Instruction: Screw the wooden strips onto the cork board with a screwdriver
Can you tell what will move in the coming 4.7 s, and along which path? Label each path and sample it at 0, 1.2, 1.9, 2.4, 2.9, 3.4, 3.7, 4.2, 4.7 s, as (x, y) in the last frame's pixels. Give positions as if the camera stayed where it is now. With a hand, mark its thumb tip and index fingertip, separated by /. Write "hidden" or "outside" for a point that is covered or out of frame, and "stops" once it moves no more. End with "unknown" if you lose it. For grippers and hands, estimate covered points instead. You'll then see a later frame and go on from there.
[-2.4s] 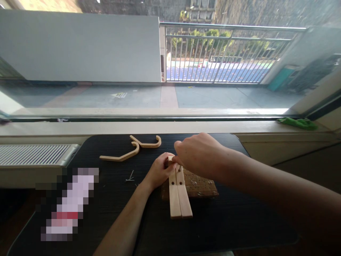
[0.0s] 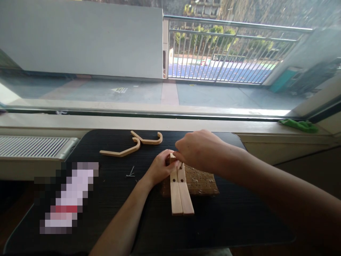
right hand: (181, 154)/(187, 159) (178, 161)/(179, 161) (175, 157)/(177, 155) (177, 154)/(182, 154) (179, 163)/(182, 153) (187, 160)/(183, 162) (181, 161)/(179, 163) (190, 161)/(181, 165) (194, 162)/(185, 164)

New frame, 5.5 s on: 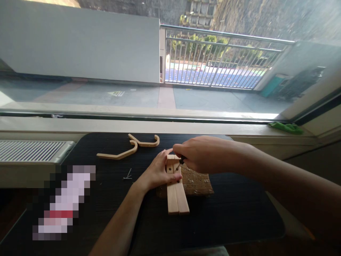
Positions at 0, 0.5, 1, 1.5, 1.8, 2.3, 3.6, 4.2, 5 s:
left hand: (180, 176)/(175, 153) (179, 176)/(175, 153) (179, 175)/(176, 153) (179, 176)/(176, 154) (180, 176)/(176, 155) (180, 175)/(176, 159) (180, 175)/(177, 159) (179, 175)/(176, 161) (179, 174)/(175, 162)
right hand: (187, 161)/(182, 160) (185, 157)/(181, 162) (188, 158)/(181, 161) (187, 158)/(183, 164) (183, 157)/(182, 161) (180, 159)/(172, 150) (190, 160)/(180, 161) (186, 159)/(182, 158) (178, 158)/(181, 156)

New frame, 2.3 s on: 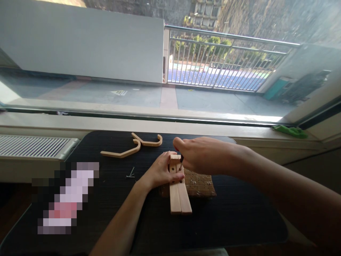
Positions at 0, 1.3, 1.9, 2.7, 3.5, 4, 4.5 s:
small black-handled screwdriver: (181, 159) (182, 161) (182, 163) (182, 163) (182, 155) (182, 151) (184, 152)
left hand: (182, 176)/(179, 159) (182, 175)/(180, 159) (182, 175)/(179, 161) (182, 175)/(178, 162) (181, 172)/(177, 151) (179, 169)/(174, 148) (180, 170)/(175, 152)
right hand: (185, 159)/(176, 150) (194, 161)/(183, 162) (190, 159)/(186, 158) (182, 159)/(185, 156) (183, 154)/(176, 154) (183, 153)/(176, 153) (184, 152)/(176, 151)

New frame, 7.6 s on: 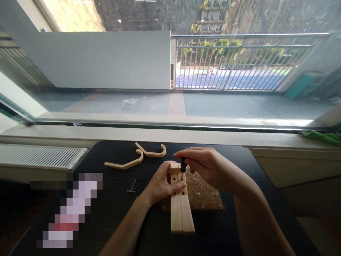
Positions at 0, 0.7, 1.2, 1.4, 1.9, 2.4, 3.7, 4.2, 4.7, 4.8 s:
left hand: (184, 183)/(179, 169) (184, 184)/(179, 169) (184, 183)/(179, 167) (184, 184)/(179, 168) (184, 184)/(179, 167) (183, 183)/(179, 169) (188, 158)/(185, 158) (190, 164)/(186, 158) (191, 163)/(185, 164) (189, 162)/(185, 162)
right hand: (187, 161)/(172, 157) (187, 162)/(173, 157) (186, 165)/(175, 160) (186, 165)/(176, 160) (183, 166)/(176, 162) (181, 166)/(179, 163) (189, 168)/(185, 163) (187, 169)/(183, 171) (184, 171)/(183, 170) (184, 171)/(182, 167)

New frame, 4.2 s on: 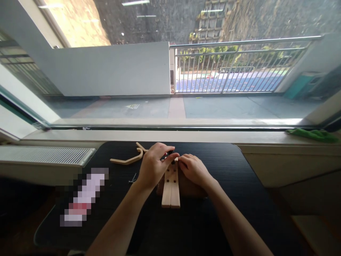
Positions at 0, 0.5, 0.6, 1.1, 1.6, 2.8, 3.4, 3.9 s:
left hand: (177, 154)/(175, 150) (178, 154)/(175, 156) (177, 153)/(175, 154) (178, 155)/(176, 149) (179, 156)/(176, 153) (182, 158)/(182, 156) (181, 154)/(183, 157) (177, 150)/(181, 153)
right hand: (180, 163)/(177, 165) (177, 164)/(176, 164) (177, 164)/(175, 162) (181, 151)/(175, 151) (174, 155)/(173, 159) stops

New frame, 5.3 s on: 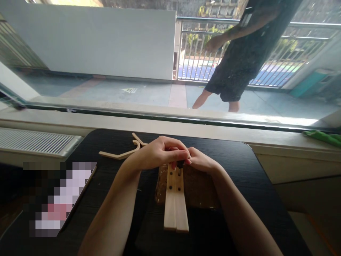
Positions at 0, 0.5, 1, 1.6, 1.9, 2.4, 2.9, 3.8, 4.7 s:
small black-handled screwdriver: (181, 163) (180, 163) (181, 163) (182, 165) (180, 160) (182, 161) (181, 163) (181, 162) (183, 156)
left hand: (191, 156)/(190, 162) (191, 157)/(190, 163) (190, 156)/(192, 162) (193, 158)/(196, 165) (189, 150)/(186, 156) (196, 156)/(186, 158) (193, 158)/(192, 159) (188, 157)/(190, 158) (191, 155)/(190, 153)
right hand: (176, 160)/(175, 166) (175, 162)/(175, 166) (177, 162)/(177, 166) (176, 163)/(179, 166) (175, 160)/(178, 166) (176, 157)/(178, 165) (175, 157)/(174, 161) (178, 155)/(178, 162) (179, 155)/(179, 160)

